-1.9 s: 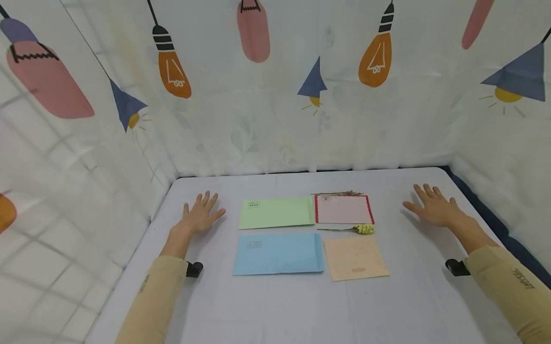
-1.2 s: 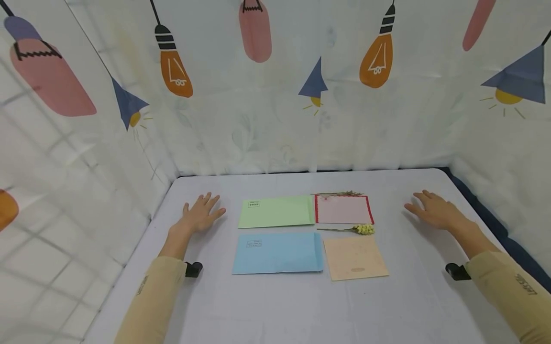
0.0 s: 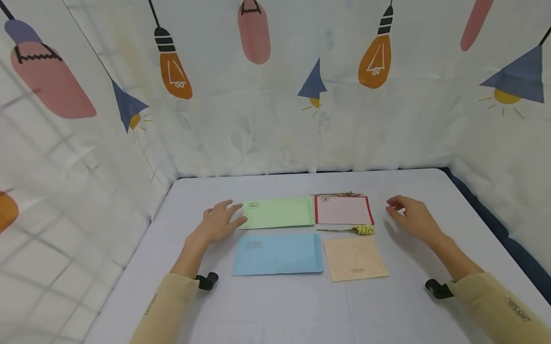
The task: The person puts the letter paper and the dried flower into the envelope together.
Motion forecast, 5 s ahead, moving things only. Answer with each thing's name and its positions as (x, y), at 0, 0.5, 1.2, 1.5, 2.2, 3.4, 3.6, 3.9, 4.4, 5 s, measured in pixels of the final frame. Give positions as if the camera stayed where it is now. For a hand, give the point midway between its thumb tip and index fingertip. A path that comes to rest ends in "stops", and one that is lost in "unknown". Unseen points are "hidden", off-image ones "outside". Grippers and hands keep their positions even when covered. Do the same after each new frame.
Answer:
left hand: (234, 213) (251, 216) (276, 229) (286, 238) (291, 259) (287, 258) stops
right hand: (383, 208) (365, 215) (340, 228) (330, 234) (312, 246) (310, 248) (321, 250) (337, 247) (362, 245) (365, 246)

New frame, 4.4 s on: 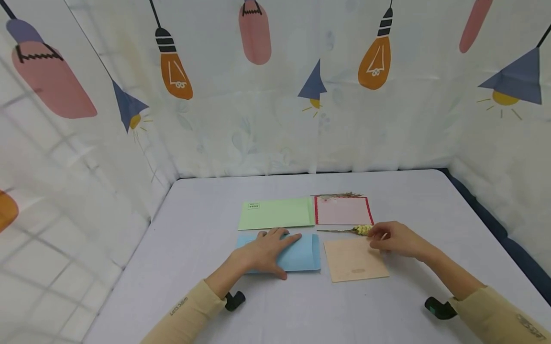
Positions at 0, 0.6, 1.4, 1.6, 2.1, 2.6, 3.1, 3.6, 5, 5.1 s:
peach letter paper: (356, 259) (356, 259) (354, 260) (354, 258) (347, 246) (344, 242) (338, 252) (335, 251) (317, 251) (317, 251)
right hand: (363, 245) (365, 246) (366, 242) (365, 239) (364, 233) (360, 231) (355, 238) (349, 237) (327, 238) (326, 238)

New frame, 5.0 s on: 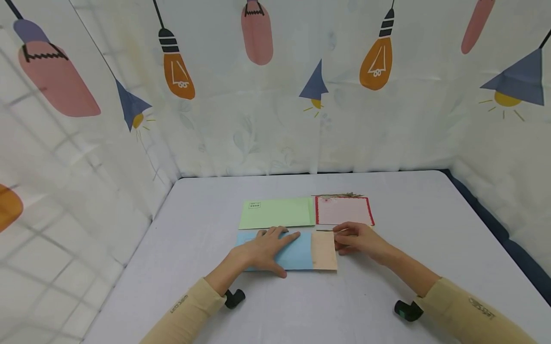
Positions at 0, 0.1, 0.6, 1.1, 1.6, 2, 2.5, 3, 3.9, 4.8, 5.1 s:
right hand: (327, 238) (327, 238) (320, 238) (315, 238) (314, 237) (312, 239) (314, 242) (334, 240) (365, 227) (362, 235) (363, 237)

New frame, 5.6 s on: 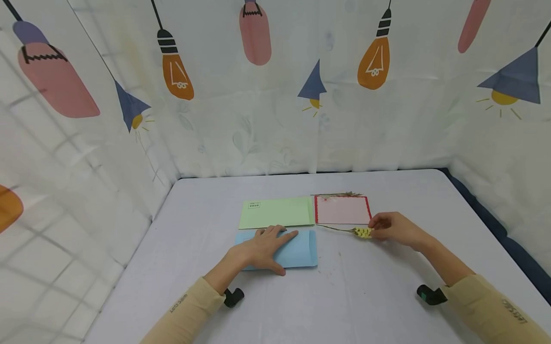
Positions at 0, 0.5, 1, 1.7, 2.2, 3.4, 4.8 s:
yellow dried flower: (353, 231) (351, 234) (345, 243) (334, 241) (328, 242) (316, 245) (313, 245)
right hand: (363, 234) (363, 235) (356, 241) (344, 240) (335, 240) (320, 243) (308, 241)

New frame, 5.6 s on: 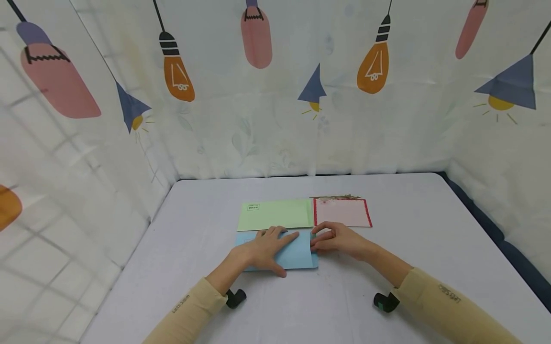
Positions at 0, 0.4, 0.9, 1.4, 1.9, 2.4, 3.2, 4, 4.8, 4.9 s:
left hand: (285, 255) (288, 248) (283, 223) (281, 217) (278, 217) stops
right hand: (306, 242) (312, 230) (311, 213) (302, 208) (298, 208) (299, 207) (348, 200) (358, 203) stops

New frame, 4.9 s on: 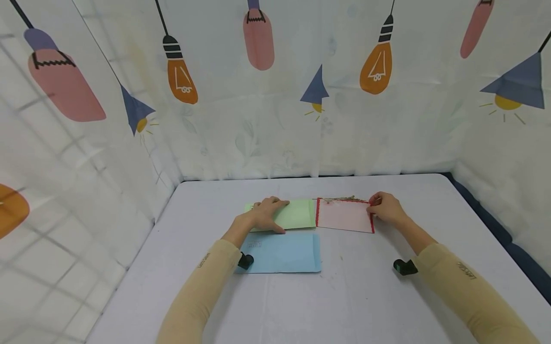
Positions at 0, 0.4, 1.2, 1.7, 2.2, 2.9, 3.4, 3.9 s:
pink letter paper with red border: (345, 215) (346, 215) (341, 210) (339, 215) (337, 214) (332, 213) (327, 212) (320, 213)
right hand: (363, 207) (366, 205) (361, 203) (356, 206) (354, 204) (347, 201) (342, 200) (336, 201)

